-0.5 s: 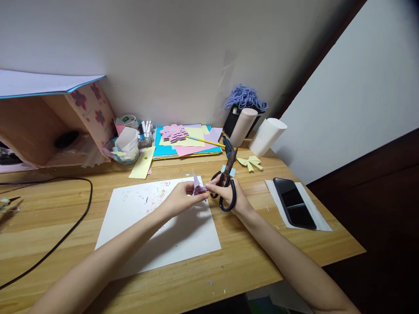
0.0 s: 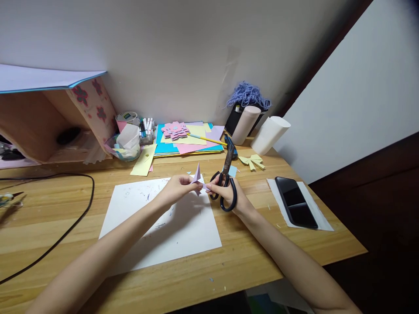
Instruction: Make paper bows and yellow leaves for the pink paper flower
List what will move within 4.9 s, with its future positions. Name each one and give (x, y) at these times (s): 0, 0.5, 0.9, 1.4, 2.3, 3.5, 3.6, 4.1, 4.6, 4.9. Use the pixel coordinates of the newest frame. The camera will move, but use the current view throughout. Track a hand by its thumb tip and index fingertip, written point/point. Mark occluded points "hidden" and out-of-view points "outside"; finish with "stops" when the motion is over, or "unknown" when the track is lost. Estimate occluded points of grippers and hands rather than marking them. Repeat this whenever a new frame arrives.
purple folded paper bow: (198, 179) (199, 179) (199, 182) (177, 160) (188, 168) (202, 196) (201, 192) (199, 179) (194, 180) (179, 164)
black-handled scissors: (225, 177) (222, 179) (219, 182) (205, 197) (205, 196) (228, 174) (231, 174) (234, 174) (230, 176) (215, 187)
left hand: (203, 184)/(202, 190) (201, 185)/(198, 193) (200, 188)/(197, 196) (182, 163)/(183, 170) (193, 171)/(192, 182) (198, 190)/(206, 190) (195, 185)/(206, 184) (211, 184)/(212, 184) (204, 184)/(203, 187) (188, 167)/(187, 170)
right hand: (206, 185)/(213, 187) (204, 186)/(211, 189) (202, 191)/(208, 192) (215, 196)/(199, 212) (208, 201)/(202, 208) (211, 187)/(219, 184) (211, 185)/(220, 183) (212, 178)/(219, 178) (207, 182)/(212, 182) (221, 184)/(206, 199)

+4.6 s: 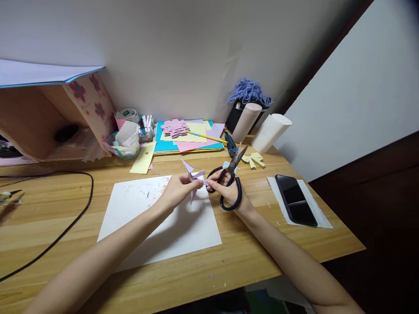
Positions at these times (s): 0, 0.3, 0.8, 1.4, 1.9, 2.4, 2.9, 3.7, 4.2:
purple folded paper bow: (194, 178) (179, 162) (187, 169) (186, 168) (185, 167) (186, 168) (180, 163) (191, 173) (198, 181)
black-handled scissors: (230, 174) (215, 185) (209, 193) (207, 192) (207, 191) (207, 193) (206, 193) (228, 176) (232, 167)
left hand: (204, 181)/(203, 185) (188, 164)/(187, 168) (196, 172)/(195, 176) (194, 171)/(193, 176) (194, 171)/(194, 176) (194, 172)/(193, 178) (189, 165)/(188, 169) (200, 178)/(200, 182) (208, 190)/(207, 198)
right hand: (207, 180)/(212, 180) (221, 182)/(207, 197) (214, 194)/(206, 208) (207, 200)/(208, 205) (204, 201)/(211, 204) (212, 200)/(207, 205) (211, 201)/(205, 207) (207, 181)/(218, 182) (223, 168)/(231, 171)

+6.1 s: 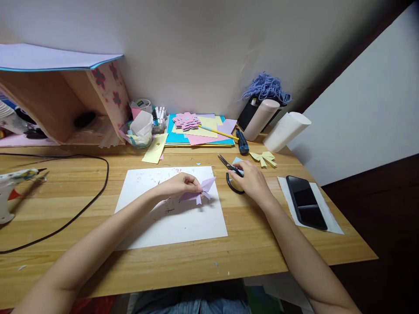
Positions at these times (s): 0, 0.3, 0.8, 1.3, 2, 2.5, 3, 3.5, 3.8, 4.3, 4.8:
purple folded paper bow: (202, 191) (204, 198) (202, 184) (200, 183) (199, 181) (202, 180) (204, 181) (202, 182) stops
left hand: (203, 191)/(202, 196) (202, 197)/(201, 202) (196, 171)/(203, 180) (202, 183)/(196, 189) (205, 184)/(201, 191) (204, 182)/(201, 189) (206, 185)/(206, 189) (206, 184)/(206, 188) (207, 187)/(208, 188) (207, 186)/(208, 186) (207, 186)/(205, 190)
right hand: (229, 172)/(230, 168) (214, 197)/(207, 200) (215, 189)/(209, 187) (212, 195)/(206, 192) (208, 192)/(205, 189) (205, 189)/(207, 191) (205, 190)/(209, 192) (208, 191)/(211, 191) (208, 190)/(210, 185) stops

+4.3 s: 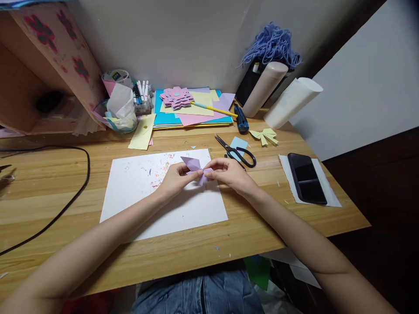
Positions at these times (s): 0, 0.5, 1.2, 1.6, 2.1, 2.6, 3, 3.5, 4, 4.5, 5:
purple folded paper bow: (197, 170) (198, 170) (197, 171) (197, 172) (197, 172) (196, 173) (198, 162) (206, 166) (198, 164) (195, 162) (199, 169)
left hand: (203, 172)/(205, 172) (203, 172)/(202, 176) (202, 170)/(201, 173) (203, 172)/(202, 176) (201, 170)/(200, 174) (203, 171)/(201, 177) (202, 168)/(204, 168) (206, 174)/(207, 175) (198, 166)/(200, 168) (195, 161)/(193, 170) (200, 168)/(199, 173)
right hand: (205, 176)/(204, 171) (205, 174)/(207, 172) (204, 177)/(208, 177) (204, 178)/(208, 178) (206, 166)/(210, 177) (202, 172)/(205, 183) (205, 168)/(206, 178) (208, 165)/(208, 164) (206, 168)/(208, 170) (217, 163)/(214, 161) (209, 181)/(197, 185)

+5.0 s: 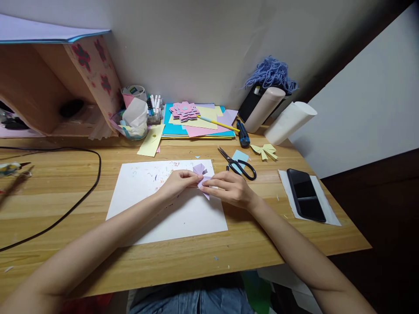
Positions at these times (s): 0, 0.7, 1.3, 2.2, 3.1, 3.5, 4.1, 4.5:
right hand: (211, 190)/(200, 193) (204, 187)/(201, 188) (206, 179)/(205, 184) (207, 180)/(210, 181) (210, 185)/(208, 179) (210, 183)/(211, 182) (209, 182)/(208, 182) (208, 180)/(209, 182)

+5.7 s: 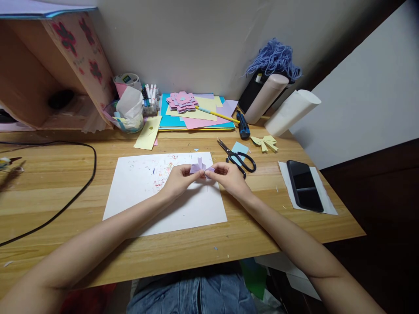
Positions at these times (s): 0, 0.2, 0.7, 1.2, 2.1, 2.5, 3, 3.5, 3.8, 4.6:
left hand: (205, 171)/(207, 175) (205, 171)/(206, 175) (206, 173)/(205, 177) (206, 174)/(206, 178) (205, 172)/(205, 179) (206, 175)/(206, 180) (205, 174)/(203, 178) (206, 176)/(206, 177) (206, 177)/(205, 172) (203, 172)/(196, 163)
right hand: (206, 173)/(207, 174) (206, 173)/(207, 175) (206, 174)/(208, 176) (206, 173)/(207, 177) (209, 169)/(207, 171) (212, 170)/(209, 162) (210, 173)/(211, 174) (211, 177)/(210, 175) (209, 170)/(208, 167) (206, 172)/(207, 174)

